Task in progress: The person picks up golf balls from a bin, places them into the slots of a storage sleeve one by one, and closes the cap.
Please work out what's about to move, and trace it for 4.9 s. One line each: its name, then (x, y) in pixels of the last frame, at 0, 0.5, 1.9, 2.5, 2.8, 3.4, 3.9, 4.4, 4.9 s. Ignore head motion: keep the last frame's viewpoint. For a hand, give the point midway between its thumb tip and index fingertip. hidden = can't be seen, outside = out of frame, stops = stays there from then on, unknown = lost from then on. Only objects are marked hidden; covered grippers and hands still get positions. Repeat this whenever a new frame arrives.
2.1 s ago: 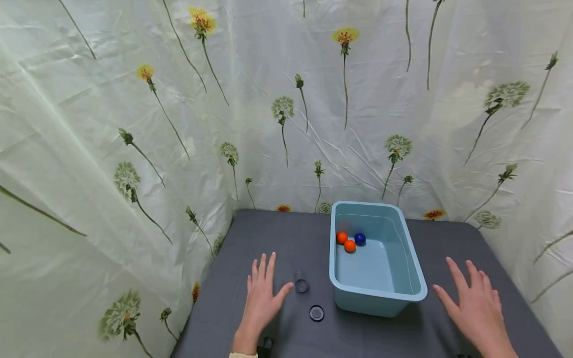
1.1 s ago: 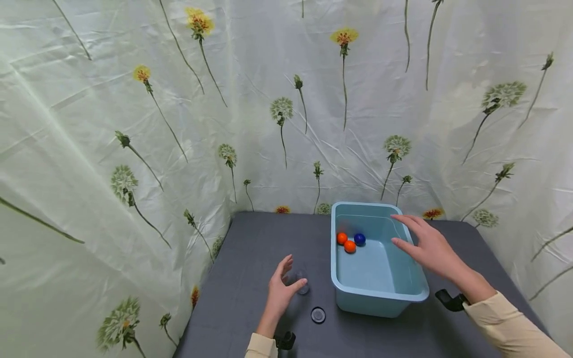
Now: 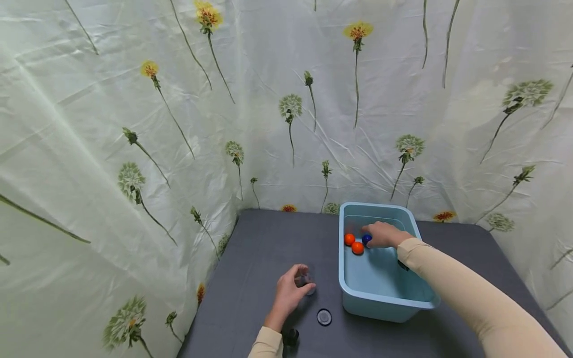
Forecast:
clear plastic golf ball sleeve: (305, 281) (303, 279) (307, 279) (307, 277) (308, 275) (308, 273) (309, 271) (314, 272) (316, 278)
blue golf ball: (366, 240) (364, 239) (370, 252) (371, 251) (371, 252) (369, 248) (364, 243) (361, 250) (352, 264)
right hand: (363, 240) (363, 244) (371, 257) (370, 255) (369, 257) (364, 254) (360, 247) (357, 255) (347, 266)

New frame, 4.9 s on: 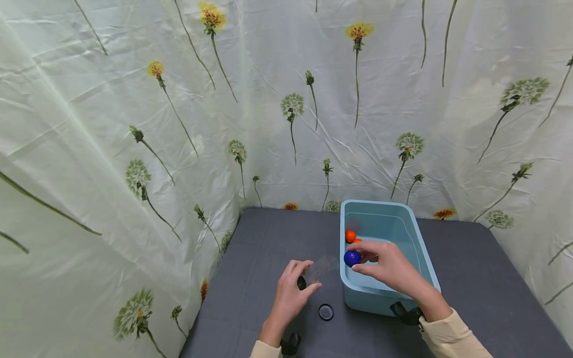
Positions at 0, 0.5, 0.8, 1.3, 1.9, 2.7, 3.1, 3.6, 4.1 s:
blue golf ball: (353, 259) (347, 264) (345, 266) (345, 270) (308, 286) (305, 284) (303, 285) (298, 285) (297, 286)
right hand: (348, 261) (343, 266) (341, 270) (340, 274) (342, 274) (351, 242) (349, 234) (350, 236) (356, 242)

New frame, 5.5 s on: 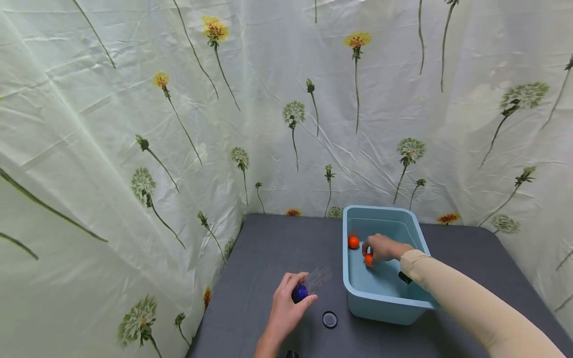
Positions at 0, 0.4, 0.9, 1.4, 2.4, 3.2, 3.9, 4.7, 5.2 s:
orange golf ball: (369, 260) (372, 258) (370, 256) (369, 254) (348, 272) (341, 278) (315, 292) (311, 289) (307, 287)
right hand: (368, 262) (369, 261) (367, 259) (363, 257) (341, 276) (333, 281) (337, 278) (352, 238) (353, 244)

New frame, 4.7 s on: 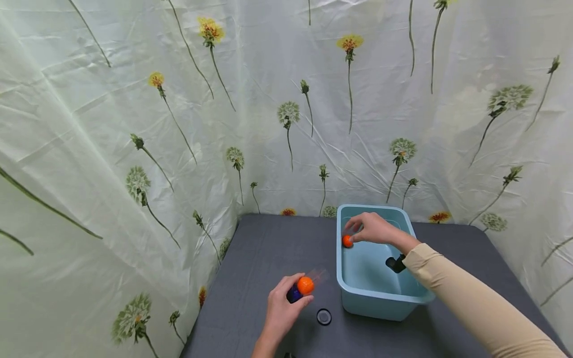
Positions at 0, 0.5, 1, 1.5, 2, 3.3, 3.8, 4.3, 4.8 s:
orange golf ball: (347, 242) (347, 242) (347, 240) (349, 246) (353, 253) (359, 247) (350, 256) (336, 268) (332, 276)
right hand: (346, 236) (347, 242) (346, 242) (349, 245) (353, 256) (355, 251) (346, 260) (332, 273) (328, 280)

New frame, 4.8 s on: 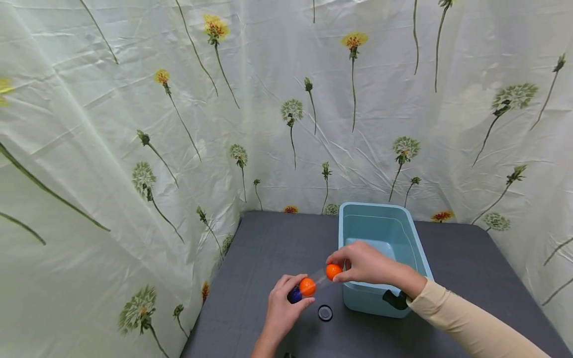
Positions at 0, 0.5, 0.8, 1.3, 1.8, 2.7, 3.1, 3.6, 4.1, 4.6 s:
clear plastic golf ball sleeve: (310, 285) (312, 287) (310, 290) (288, 285) (266, 287) (273, 296) (280, 299) (290, 302) (298, 306) (300, 307)
blue golf ball: (295, 295) (297, 296) (297, 297) (279, 294) (261, 299) (267, 308) (273, 310) (280, 314) (286, 315) (287, 315)
orange golf ball: (307, 287) (310, 288) (308, 290) (288, 285) (266, 288) (273, 297) (280, 300) (289, 303) (297, 307) (299, 307)
orange golf ball: (333, 271) (334, 275) (323, 283) (297, 274) (269, 272) (277, 283) (285, 286) (296, 290) (307, 297) (309, 298)
left hand: (310, 289) (312, 291) (311, 292) (289, 286) (265, 285) (273, 295) (281, 299) (290, 302) (298, 308) (300, 308)
right hand: (329, 276) (328, 281) (329, 275) (316, 298) (305, 322) (315, 324) (314, 328) (312, 320) (315, 315) (320, 307)

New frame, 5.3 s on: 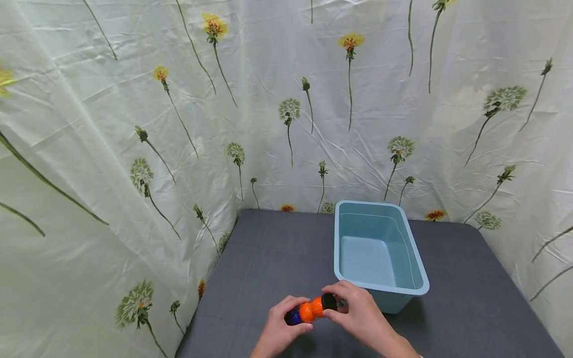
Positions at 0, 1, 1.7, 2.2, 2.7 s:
clear plastic golf ball sleeve: (308, 312) (307, 311) (309, 309) (313, 306) (308, 298)
blue golf ball: (294, 317) (293, 316) (297, 315) (301, 313) (301, 306)
orange golf ball: (307, 312) (307, 311) (307, 310) (311, 308) (307, 300)
orange golf ball: (318, 307) (317, 305) (318, 304) (318, 301) (310, 293)
round black sleeve cap: (329, 302) (327, 301) (328, 301) (328, 295) (313, 283)
left hand: (310, 314) (309, 312) (312, 313) (316, 310) (311, 300)
right hand: (319, 306) (318, 305) (317, 303) (319, 300) (347, 288)

